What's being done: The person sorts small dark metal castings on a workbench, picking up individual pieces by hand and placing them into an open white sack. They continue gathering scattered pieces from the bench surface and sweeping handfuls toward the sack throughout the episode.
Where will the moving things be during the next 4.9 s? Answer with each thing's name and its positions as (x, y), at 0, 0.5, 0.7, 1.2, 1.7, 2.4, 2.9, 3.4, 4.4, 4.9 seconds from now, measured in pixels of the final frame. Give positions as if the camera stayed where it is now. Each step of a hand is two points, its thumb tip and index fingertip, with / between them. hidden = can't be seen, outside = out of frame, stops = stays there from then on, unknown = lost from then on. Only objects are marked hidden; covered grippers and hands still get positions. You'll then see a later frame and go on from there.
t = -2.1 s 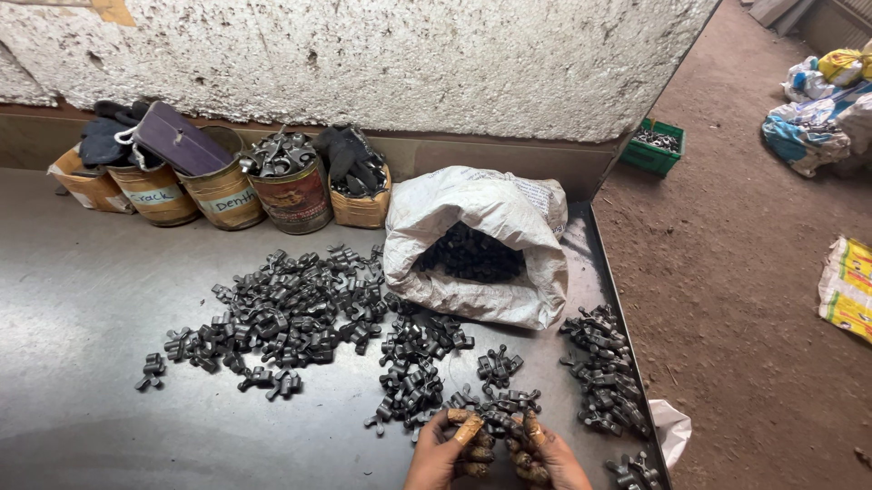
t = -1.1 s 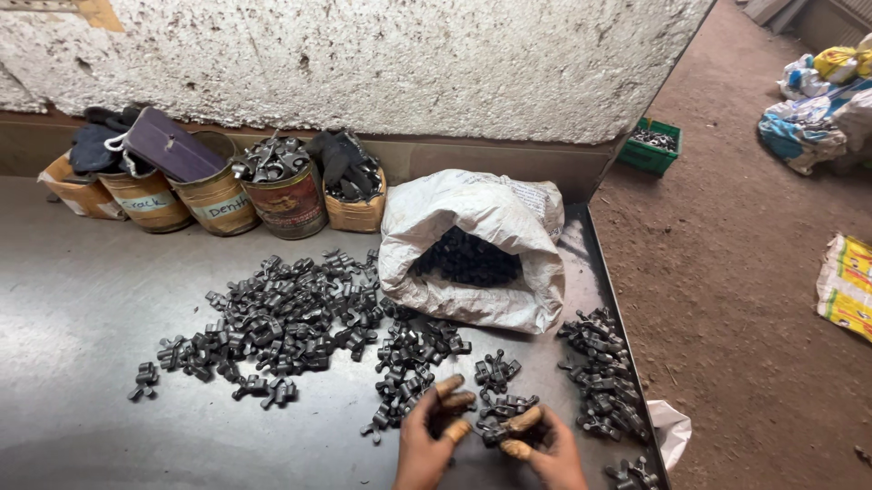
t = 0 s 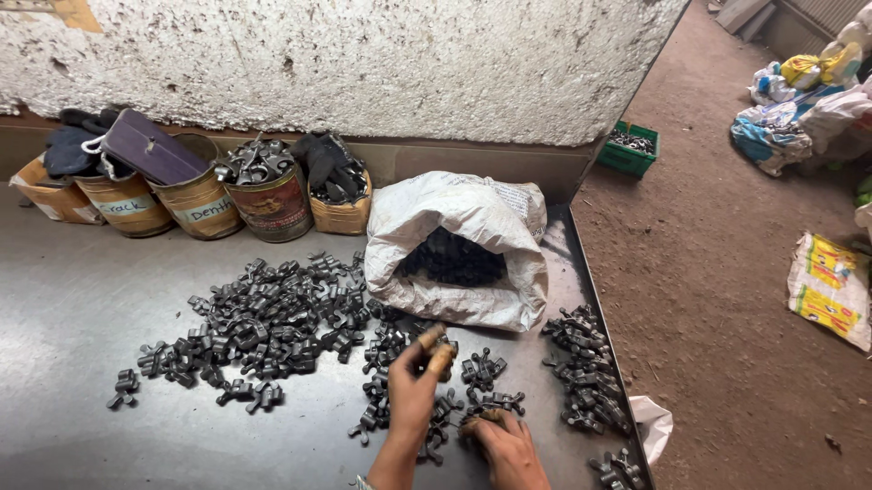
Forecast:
handful of dark metal castings: (473, 426) (479, 433) (483, 439) (483, 443) hidden hidden hidden hidden hidden hidden
handful of dark metal castings: (495, 402) (495, 402) (495, 402) (495, 402) (484, 404) (487, 444) (528, 414) (575, 335) hidden hidden
handful of dark metal castings: (482, 369) (482, 369) (482, 369) (482, 369) (482, 369) (482, 369) (482, 369) (485, 368) (489, 423) (509, 448)
left hand: (446, 352)/(441, 333) (455, 423)/(461, 415) (461, 426)/(465, 419) (482, 442)/(468, 421) (450, 365)/(443, 342) (478, 444)/(463, 397) (468, 446)/(455, 407) (468, 412)/(477, 374) (481, 442)/(469, 421) (486, 452)/(469, 429)
right hand: (490, 446)/(473, 432) (512, 442)/(505, 416) (511, 438)/(503, 417) (496, 447)/(490, 427) (488, 420)/(487, 395) (503, 453)/(501, 418) (510, 427)/(516, 401) (558, 349)/(563, 334) (512, 422)/(502, 404) (518, 403)/(499, 408)

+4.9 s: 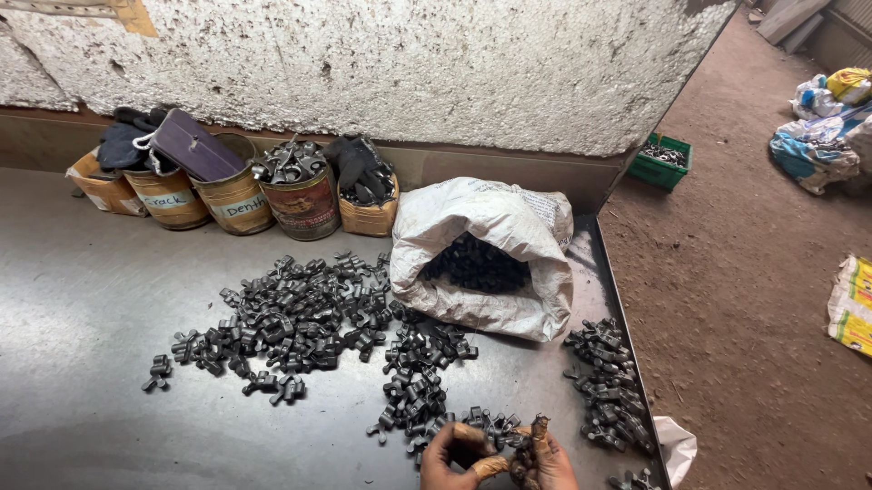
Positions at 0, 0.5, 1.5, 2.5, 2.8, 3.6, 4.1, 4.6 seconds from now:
handful of dark metal castings: (493, 426) (501, 431) (510, 451) hidden hidden hidden hidden hidden
handful of dark metal castings: hidden hidden hidden (495, 439) (502, 431) (514, 455) (511, 467) hidden
left hand: (500, 462)/(484, 438) (485, 437)/(475, 417) (510, 464)/(500, 421) (473, 364)/(464, 343) (466, 415)/(454, 387) (492, 448)/(485, 425) (474, 465)/(461, 434) (450, 448)/(434, 416)
right hand: (535, 415)/(515, 419) (514, 450)/(514, 429) (528, 463)/(523, 436) (477, 458)/(505, 420) (507, 445)/(511, 418) (529, 457)/(521, 435) (505, 446)/(504, 437) (507, 397)/(501, 396)

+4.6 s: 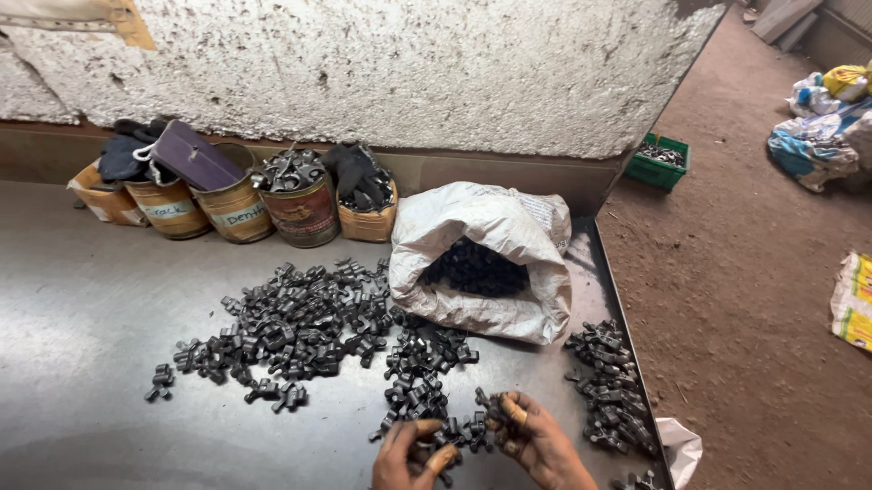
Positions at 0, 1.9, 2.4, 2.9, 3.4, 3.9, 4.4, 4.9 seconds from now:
handful of dark metal castings: hidden hidden (481, 443) (500, 461) (484, 479) hidden hidden hidden
handful of dark metal castings: hidden hidden hidden hidden hidden (471, 428) (513, 441) (503, 456)
left hand: (453, 453)/(436, 421) (368, 221)/(355, 211) (408, 438)/(390, 412) (481, 467)/(463, 412) (466, 482)/(448, 445) outside/(410, 431) (472, 486)/(450, 425) (492, 472)/(481, 444)

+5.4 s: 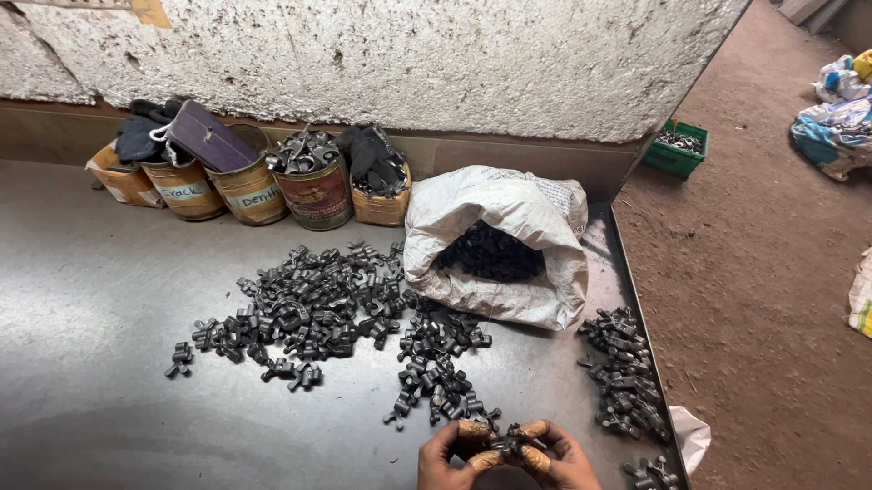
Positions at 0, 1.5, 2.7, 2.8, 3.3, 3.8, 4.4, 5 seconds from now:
handful of dark metal castings: hidden (481, 401) (507, 396) (509, 397) (510, 438) (523, 457) hidden hidden
handful of dark metal castings: hidden hidden hidden hidden hidden hidden (471, 429) (504, 432)
left hand: (495, 455)/(487, 430) (456, 469)/(442, 421) (470, 464)/(449, 441) (472, 450)/(454, 421) (500, 444)/(492, 424) (496, 455)/(471, 411) (464, 468)/(445, 421) (463, 429)/(472, 414)
right hand: (528, 449)/(524, 431) (474, 414)/(481, 390) (520, 403)/(522, 384) (518, 405)/(528, 388) (530, 451)/(536, 437) (517, 455)/(521, 421) (490, 431)/(473, 402) (519, 453)/(529, 409)

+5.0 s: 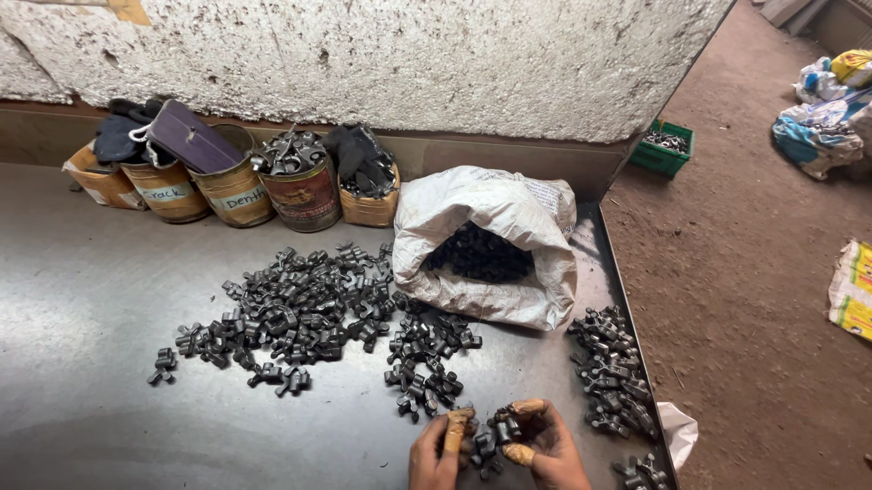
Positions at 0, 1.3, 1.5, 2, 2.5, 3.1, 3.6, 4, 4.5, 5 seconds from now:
handful of dark metal castings: (496, 433) (444, 385) hidden hidden hidden hidden hidden hidden hidden hidden
handful of dark metal castings: hidden (477, 452) (476, 449) (498, 449) (489, 463) (624, 383) hidden hidden hidden hidden
handful of dark metal castings: hidden hidden hidden hidden hidden (461, 449) (461, 449) (484, 432) (504, 448) (509, 456)
left hand: (455, 430)/(464, 415) (477, 395)/(467, 366) (469, 365)/(453, 330) (457, 444)/(463, 427) (472, 449)/(474, 444) (445, 449)/(429, 412) (432, 452)/(426, 399) (441, 452)/(436, 400) (487, 470)/(477, 432) (491, 472)/(479, 457)
right hand: (511, 453)/(520, 409) (503, 443)/(506, 416) (480, 477)/(480, 422) (522, 463)/(519, 430) (521, 465)/(515, 443) (608, 379)/(616, 368) (484, 448)/(490, 408) (477, 450)/(482, 419) (524, 450)/(517, 426) (525, 429)/(504, 428)

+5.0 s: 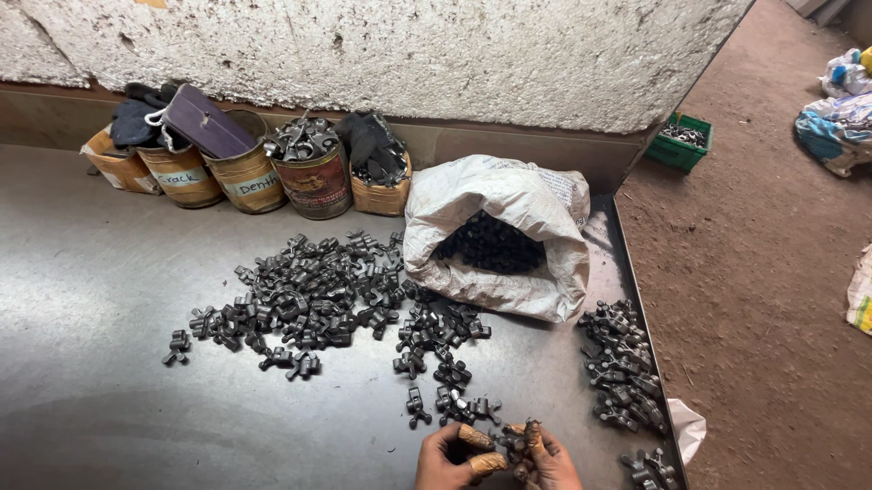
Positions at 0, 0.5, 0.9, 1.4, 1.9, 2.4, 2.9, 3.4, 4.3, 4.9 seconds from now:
handful of dark metal castings: (456, 407) (456, 407) (445, 409) (515, 434) (505, 443) (506, 450) (509, 450) (511, 457) hidden hidden
handful of dark metal castings: hidden hidden hidden (476, 410) (476, 410) (476, 410) (476, 410) (476, 410) (461, 420) (503, 427)
left hand: (497, 462)/(485, 446) (440, 435)/(411, 386) (444, 435)/(422, 388) (491, 461)/(476, 422) (498, 454)/(489, 440) (500, 461)/(486, 435) (508, 467)/(491, 436) (506, 465)/(494, 439) (468, 451)/(445, 398) (502, 442)/(488, 428)
right hand: (531, 421)/(510, 419) (510, 416)/(511, 417) (478, 432)/(468, 402) (540, 441)/(540, 418) (526, 439)/(515, 422) (526, 464)/(528, 449) (531, 466)/(534, 451) (534, 449)/(515, 433) (489, 416)/(494, 397) (524, 433)/(526, 410)

